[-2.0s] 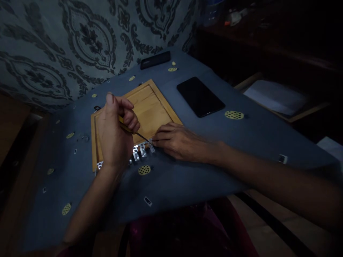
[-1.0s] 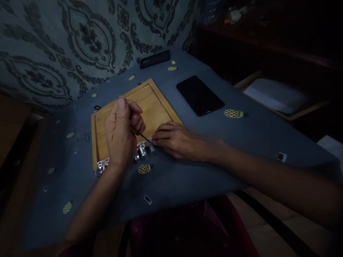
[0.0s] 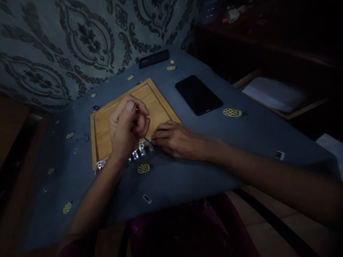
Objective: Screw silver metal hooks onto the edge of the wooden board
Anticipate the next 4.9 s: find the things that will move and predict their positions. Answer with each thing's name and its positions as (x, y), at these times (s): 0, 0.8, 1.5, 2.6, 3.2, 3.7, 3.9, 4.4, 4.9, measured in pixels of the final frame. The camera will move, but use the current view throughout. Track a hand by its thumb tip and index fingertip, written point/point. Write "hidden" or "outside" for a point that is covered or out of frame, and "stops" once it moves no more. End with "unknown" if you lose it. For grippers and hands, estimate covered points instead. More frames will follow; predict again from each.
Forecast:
yellow and black screwdriver: (137, 128) (131, 130) stops
left hand: (141, 88)/(146, 116) (128, 92)/(133, 110) (127, 89)/(134, 112) (133, 97)/(139, 109) (143, 108)/(144, 113) (126, 98)/(125, 104) (127, 97)/(128, 104) (126, 94)/(131, 109) (118, 85)/(135, 115)

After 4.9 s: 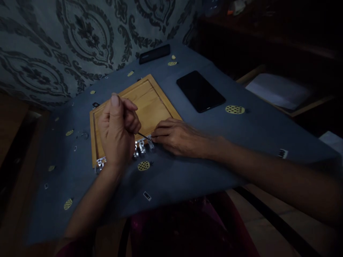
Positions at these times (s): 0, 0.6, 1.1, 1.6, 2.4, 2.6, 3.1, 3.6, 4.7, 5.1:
yellow and black screwdriver: (132, 128) (135, 129) (131, 129) (135, 130) (136, 128) (137, 129) (126, 124) (130, 128) (135, 130) (138, 130)
left hand: (117, 79)/(135, 112) (134, 84)/(140, 114) (139, 104)/(139, 107) (145, 107)/(143, 100) (146, 94)/(147, 102) (150, 96)/(151, 102) (121, 86)/(126, 92) (126, 93)/(127, 99) (130, 92)/(138, 108) (144, 97)/(147, 108)

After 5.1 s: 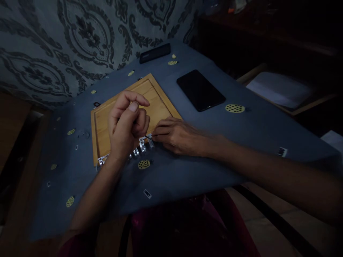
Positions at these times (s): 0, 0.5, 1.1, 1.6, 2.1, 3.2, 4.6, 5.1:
yellow and black screwdriver: (138, 128) (136, 127) (136, 126) (136, 124) (124, 123) (132, 125) (133, 123) (137, 128)
left hand: (144, 96)/(147, 107) (137, 86)/(134, 98) (129, 76)/(141, 102) (134, 78)/(143, 103) (107, 75)/(118, 101) (121, 79)/(134, 108) (113, 81)/(137, 101) (132, 104)/(145, 113)

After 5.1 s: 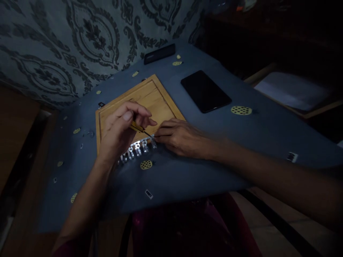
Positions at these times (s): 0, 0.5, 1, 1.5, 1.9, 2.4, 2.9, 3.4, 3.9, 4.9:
yellow and black screwdriver: (140, 128) (141, 121) (138, 125) (138, 126) (138, 125) (134, 128) (135, 129) (136, 129) (137, 130) (134, 129)
left hand: (136, 106)/(148, 115) (140, 96)/(135, 119) (129, 108)/(134, 115) (137, 116)/(136, 116) (138, 116)/(137, 116) (123, 115)/(128, 117) (126, 117)/(132, 117) (128, 116)/(131, 119) (132, 119)/(132, 121) (126, 115)/(126, 119)

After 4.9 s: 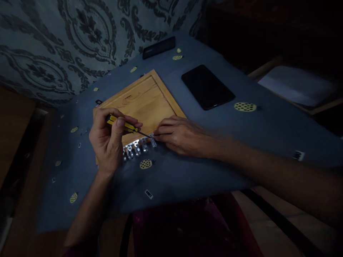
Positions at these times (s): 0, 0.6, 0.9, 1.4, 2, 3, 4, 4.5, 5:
yellow and black screwdriver: (132, 128) (132, 129) (132, 130) (133, 131) (134, 130) (137, 128) (139, 124) (138, 126) (138, 127)
left hand: (122, 114)/(122, 117) (121, 114)/(121, 119) (122, 116)/(123, 120) (127, 120)/(127, 122) (132, 123)/(129, 123) (140, 120)/(143, 122) (131, 91)/(135, 120) (149, 101)/(134, 129) (143, 92)/(129, 126)

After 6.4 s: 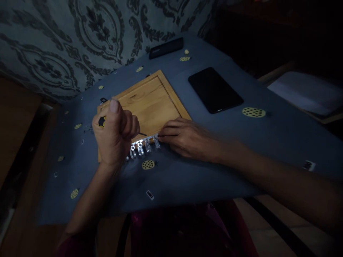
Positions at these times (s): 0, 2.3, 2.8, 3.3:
yellow and black screwdriver: (123, 128) (133, 120) (116, 121) (116, 121)
right hand: (164, 142)/(157, 142) (135, 120)/(140, 124) (116, 139)/(114, 141) (117, 188)/(116, 193)

